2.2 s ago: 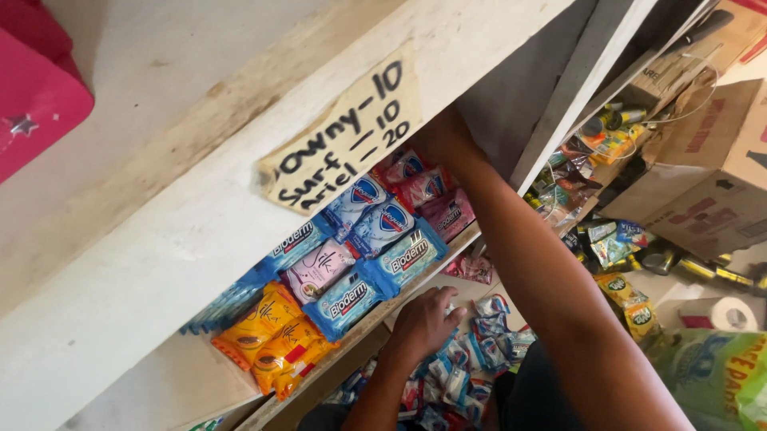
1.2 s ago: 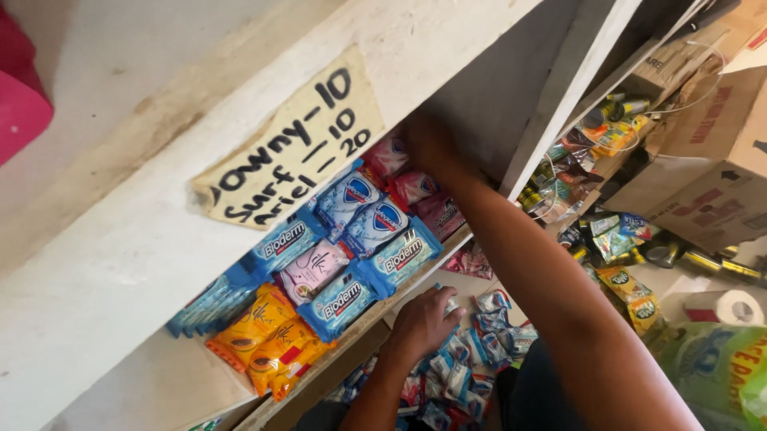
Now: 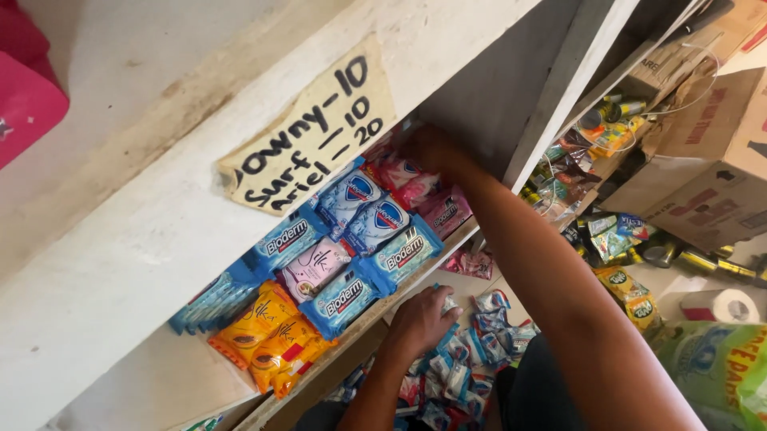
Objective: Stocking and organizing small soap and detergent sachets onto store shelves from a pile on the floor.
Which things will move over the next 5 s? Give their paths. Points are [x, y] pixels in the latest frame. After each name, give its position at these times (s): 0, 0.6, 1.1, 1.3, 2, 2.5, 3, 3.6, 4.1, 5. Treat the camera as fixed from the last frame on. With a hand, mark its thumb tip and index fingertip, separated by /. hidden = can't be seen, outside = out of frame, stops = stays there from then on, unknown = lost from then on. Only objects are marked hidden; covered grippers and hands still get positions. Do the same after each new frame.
pink Safeguard soap sachet: [416, 189] [416, 189] [416, 189] [416, 189] [416, 189] [416, 189] [405, 173] [406, 167] [381, 162] [386, 160]
right hand: [399, 167]/[404, 155] [442, 218]/[445, 208] [453, 226]/[458, 218] [454, 227]/[459, 220] [388, 150]/[397, 151] [411, 152]/[411, 144] [420, 153]/[425, 148] [392, 140]/[398, 135] [392, 144]/[395, 140] [389, 175]/[397, 147]

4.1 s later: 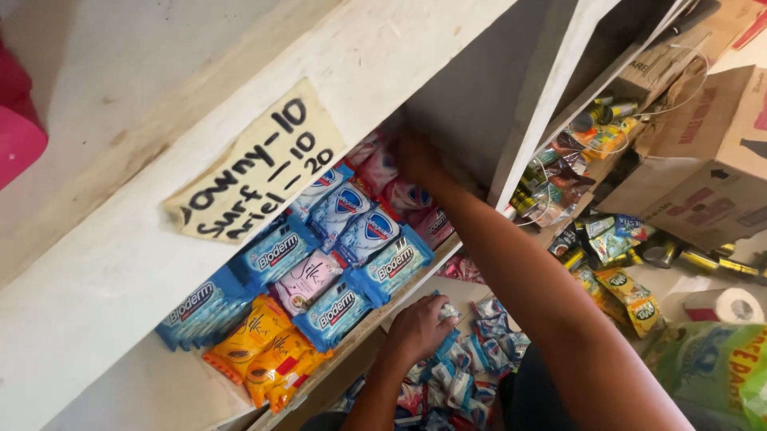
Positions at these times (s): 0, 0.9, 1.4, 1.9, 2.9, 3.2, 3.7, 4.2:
pink Safeguard soap sachet: [409, 195] [412, 192] [414, 191] [393, 163] [374, 170] [376, 172] [380, 168] hidden
pink Safeguard soap sachet: hidden hidden hidden [403, 188] [403, 188] [403, 188] [402, 182] [376, 168]
right hand: [390, 149]/[393, 145] [388, 180]/[395, 151] [435, 189]/[439, 181] [403, 149]/[400, 135] [404, 167]/[413, 165] [402, 166]/[413, 165] [422, 189]/[423, 178] [406, 186]/[406, 158]

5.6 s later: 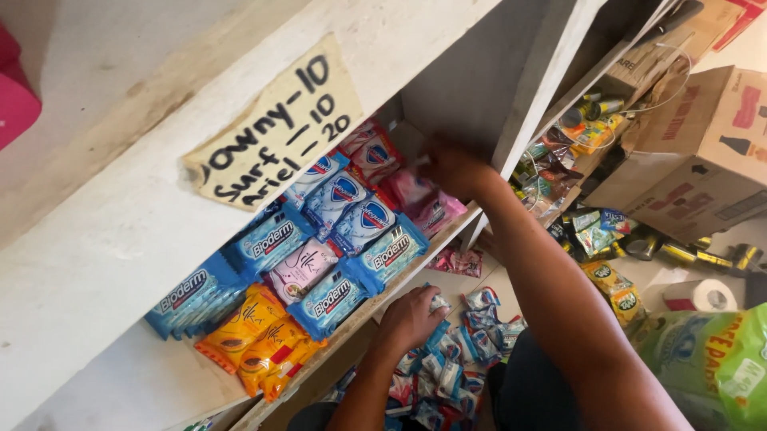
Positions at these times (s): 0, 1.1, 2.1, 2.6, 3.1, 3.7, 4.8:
pink Safeguard soap sachet: [410, 188] [404, 189] [373, 153] [372, 162] [374, 153] [377, 139] hidden
white and blue soap sachet: [437, 302] [439, 304] [439, 303] [439, 302] [440, 305] [436, 301] [422, 311]
left hand: [447, 309]/[434, 291] [450, 310]/[438, 294] [449, 309]/[437, 292] [450, 309]/[438, 293] [449, 310]/[437, 294] [448, 309]/[435, 292] [430, 316]/[420, 306]
right hand: [418, 175]/[423, 161] [406, 137]/[409, 129] [371, 136]/[374, 126] [359, 138]/[372, 111] [369, 126]/[378, 98] [446, 133]/[436, 120] [476, 301]/[469, 283]

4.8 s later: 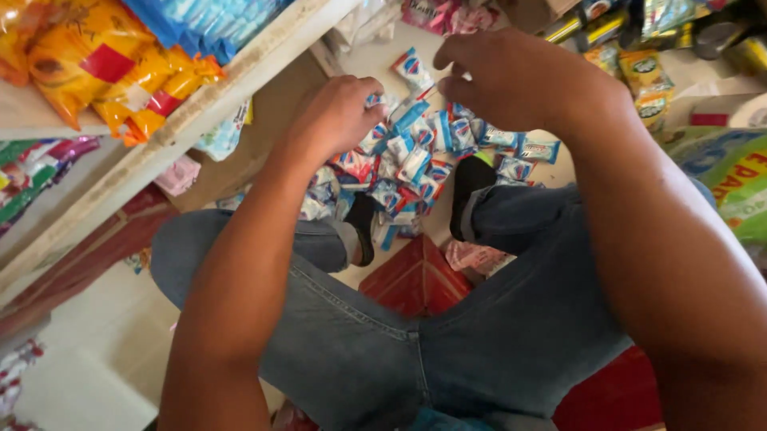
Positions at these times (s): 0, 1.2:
white and blue soap sachet: [376, 102] [359, 133]
left hand: [384, 110]/[377, 96] [364, 147]/[354, 142]
right hand: [443, 86]/[444, 64] [386, 136]/[385, 117]

